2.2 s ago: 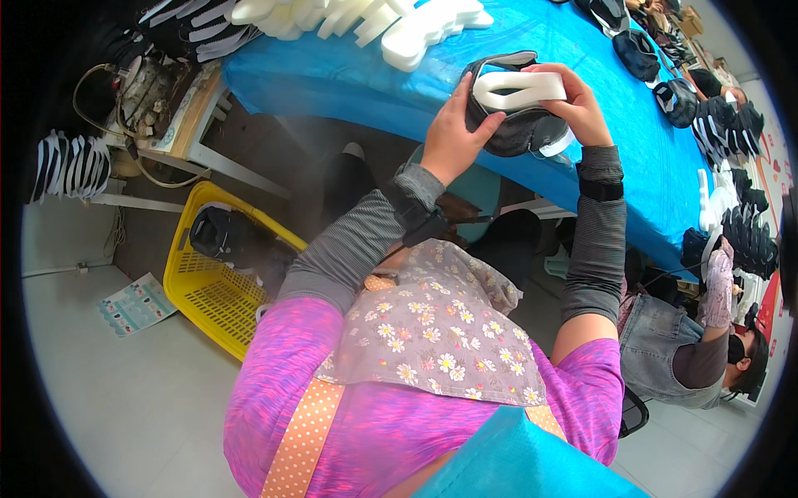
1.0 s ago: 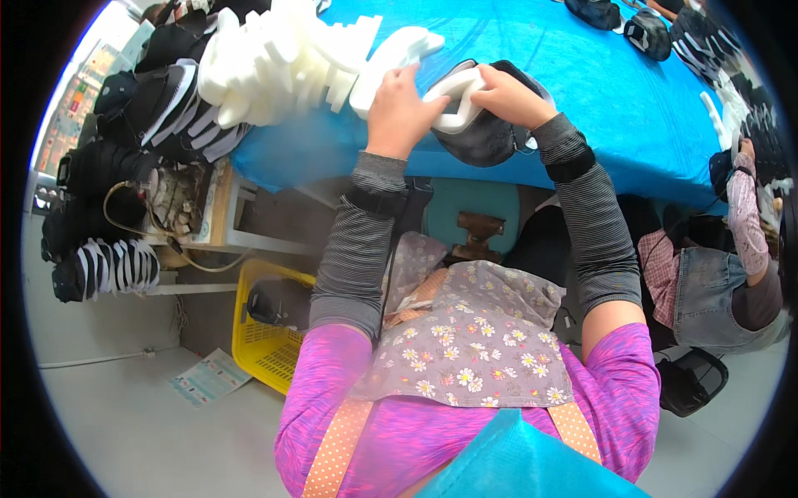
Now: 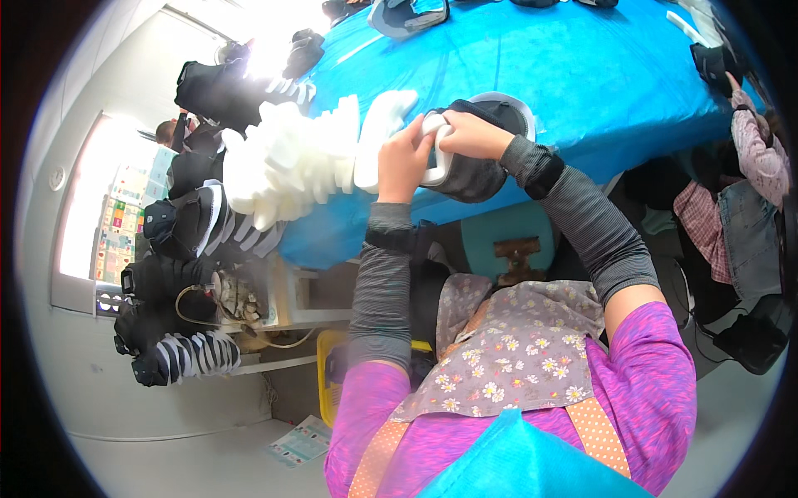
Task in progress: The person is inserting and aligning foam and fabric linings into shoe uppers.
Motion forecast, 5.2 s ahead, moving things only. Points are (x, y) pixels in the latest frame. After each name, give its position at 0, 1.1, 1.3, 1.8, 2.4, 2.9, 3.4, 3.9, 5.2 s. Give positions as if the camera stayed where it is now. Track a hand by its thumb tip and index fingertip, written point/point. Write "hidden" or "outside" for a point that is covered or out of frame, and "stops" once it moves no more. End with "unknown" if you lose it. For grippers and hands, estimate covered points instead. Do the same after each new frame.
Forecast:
black shoe upper with gray trim: (478, 152) (474, 155) (473, 156) (475, 155) (477, 157) (480, 156) (482, 159) (486, 158) (404, 160)
white foam collar pad: (436, 149) (430, 141) (432, 143) (429, 139) (432, 144) (436, 143) (432, 139) (432, 132) (342, 224)
left hand: (431, 135)/(423, 117) (439, 187)/(430, 162) (437, 188)/(429, 171) (437, 178)/(428, 170) (449, 180)/(434, 149) (451, 183)/(439, 162) (469, 156)/(449, 128) (473, 150)/(462, 136) (380, 234)/(358, 202)
right hand: (442, 137)/(442, 131) (445, 138)/(436, 123) (450, 149)/(443, 135) (444, 144)/(446, 132) (456, 148)/(444, 140) (460, 151)/(439, 141) (466, 147)/(448, 141) (452, 109)/(438, 127) (524, 107)/(511, 117)

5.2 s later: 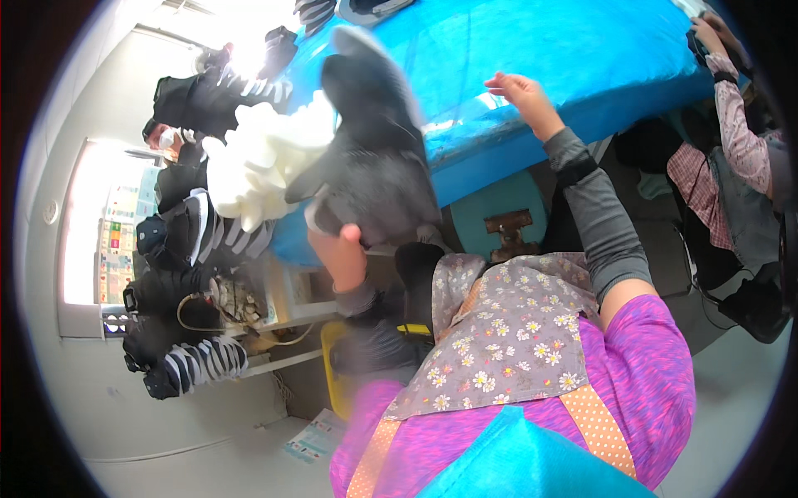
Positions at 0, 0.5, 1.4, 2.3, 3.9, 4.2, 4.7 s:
black shoe upper with gray trim: (372, 147) (453, 208) (418, 163) (428, 202) (527, 195) (572, 219) (532, 250)
white foam collar pad: (317, 218) (366, 226) hidden (399, 228) (489, 166) (526, 163) (482, 266)
left hand: (354, 224)/(333, 195) (399, 268)/(402, 257) (434, 205)/(420, 186) (278, 257)/(296, 246) (401, 201)/(411, 222) (419, 307)/(391, 233) (473, 326)/(482, 330)
right hand: (495, 78)/(486, 90) (499, 163)/(486, 162) (478, 173)/(472, 174) (566, 164)/(560, 158) (644, 107)/(629, 100) (616, 104)/(595, 100) (544, 199)/(529, 197)

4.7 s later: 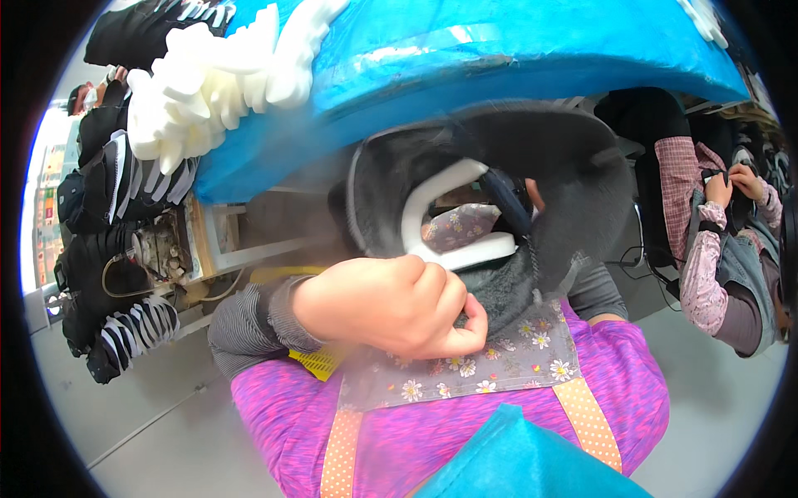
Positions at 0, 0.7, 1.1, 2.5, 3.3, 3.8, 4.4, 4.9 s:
black shoe upper with gray trim: (505, 205) (510, 224) (470, 170) (446, 159) (447, 157) (449, 158) stops
white foam collar pad: (443, 218) (442, 214) (424, 179) hidden hidden hidden hidden hidden
left hand: (436, 295)/(450, 302) (445, 303)/(515, 311) (448, 263)/(464, 245) (449, 163)/(448, 152) (449, 161)/(449, 152) (448, 168)/(445, 159) (448, 168)/(448, 159) (460, 159)/(459, 152)
right hand: (517, 150)/(497, 144) (511, 219)/(484, 193) (487, 198)/(480, 184) (462, 161)/(465, 163) (456, 161)/(458, 166) (460, 165)/(459, 164) (459, 165)/(454, 166) (463, 156)/(456, 160)

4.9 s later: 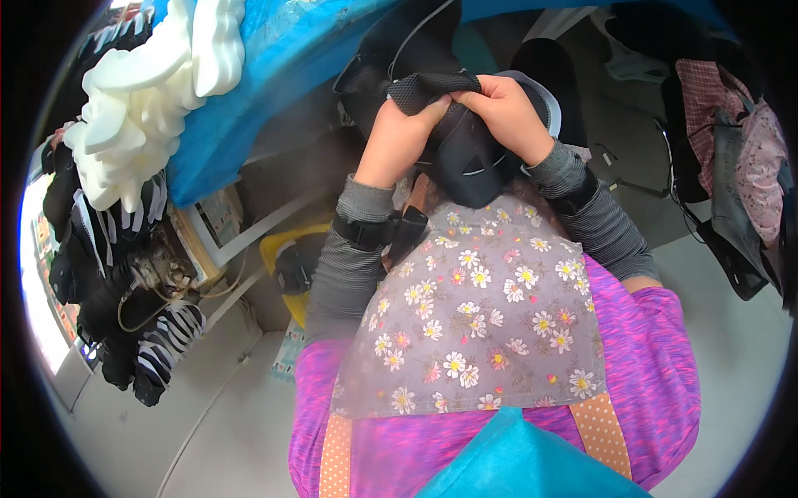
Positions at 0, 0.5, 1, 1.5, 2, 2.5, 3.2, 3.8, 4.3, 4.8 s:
black shoe upper with gray trim: (443, 100) (448, 92) (446, 95) (442, 98) (442, 100) (442, 102) (443, 98) (442, 102) (447, 111) (440, 125)
left hand: (449, 102)/(448, 90) (449, 104)/(445, 91) (448, 107)/(445, 93) (449, 105)/(447, 93) (449, 106)/(448, 92) (442, 107)/(440, 95) (445, 110)/(443, 94) (446, 101)/(447, 90) (382, 93)/(418, 92) (398, 107)/(393, 112)
right hand: (455, 95)/(446, 99) (460, 93)/(448, 95) (460, 94)/(451, 97) (459, 98)/(449, 98) (457, 96)/(449, 100) (453, 103)/(445, 102) (454, 98)/(446, 98) (452, 90)/(441, 90) (536, 127)/(514, 123) (505, 139)/(480, 116)

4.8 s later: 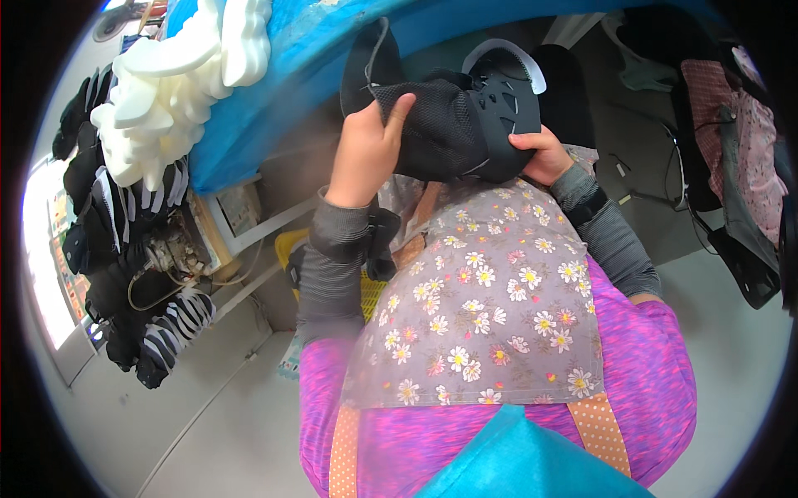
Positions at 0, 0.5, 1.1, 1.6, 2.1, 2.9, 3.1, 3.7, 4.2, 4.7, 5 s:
black shoe upper with gray trim: (449, 122) (444, 124) (447, 119) (448, 114) (441, 114) (435, 113) (429, 114) (467, 124) (484, 115) (463, 115) (462, 111)
left hand: (408, 103)/(405, 109) (400, 184)/(407, 122) (417, 170)/(412, 135) (419, 192)/(416, 174) (395, 161)/(384, 146) (381, 164)/(352, 138) (357, 162)/(317, 140) outside outside outside outside
right hand: (512, 137)/(489, 116) (522, 139)/(489, 132) (498, 152)/(475, 135) (497, 147)/(473, 129) (512, 112)/(492, 109) (518, 103)/(505, 103) (517, 102)/(503, 103) (556, 89)/(520, 89) (552, 96)/(529, 99) (553, 105)/(537, 105) (554, 103)/(538, 103)

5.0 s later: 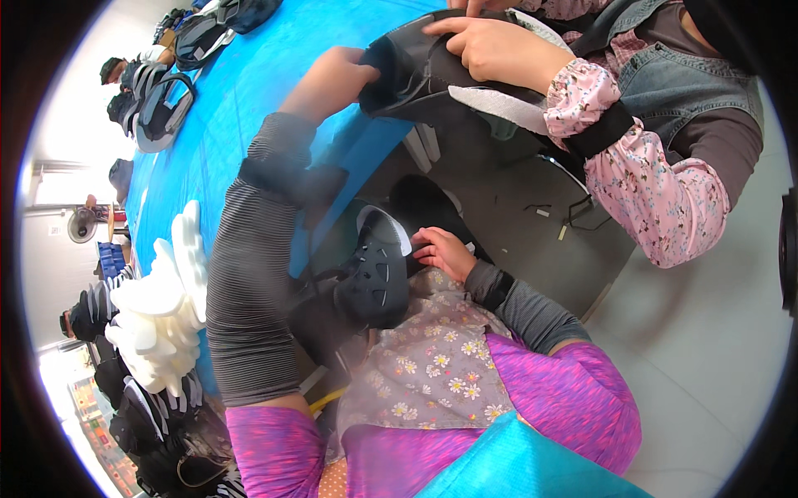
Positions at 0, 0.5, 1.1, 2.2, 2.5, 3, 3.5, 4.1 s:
black shoe upper with gray trim: (357, 284) (340, 285) stops
black shoe upper with white lining: (436, 72) (434, 74) (433, 57) (426, 319) (446, 326) (440, 284) (433, 315) (426, 332)
left hand: (375, 71)/(375, 69) (379, 70)/(383, 58) (373, 56)/(380, 36) (341, 264)/(374, 241) (348, 294)/(385, 272) (375, 280)/(389, 244) (383, 317)/(410, 281) (398, 310)/(395, 289)
right hand: (424, 230)/(415, 237) (442, 214)/(445, 209) (453, 34)/(460, 26) (454, 265)/(435, 242) (455, 251)/(435, 239) (454, 197)/(445, 185) (433, 276)/(443, 269) (428, 298)/(434, 296)

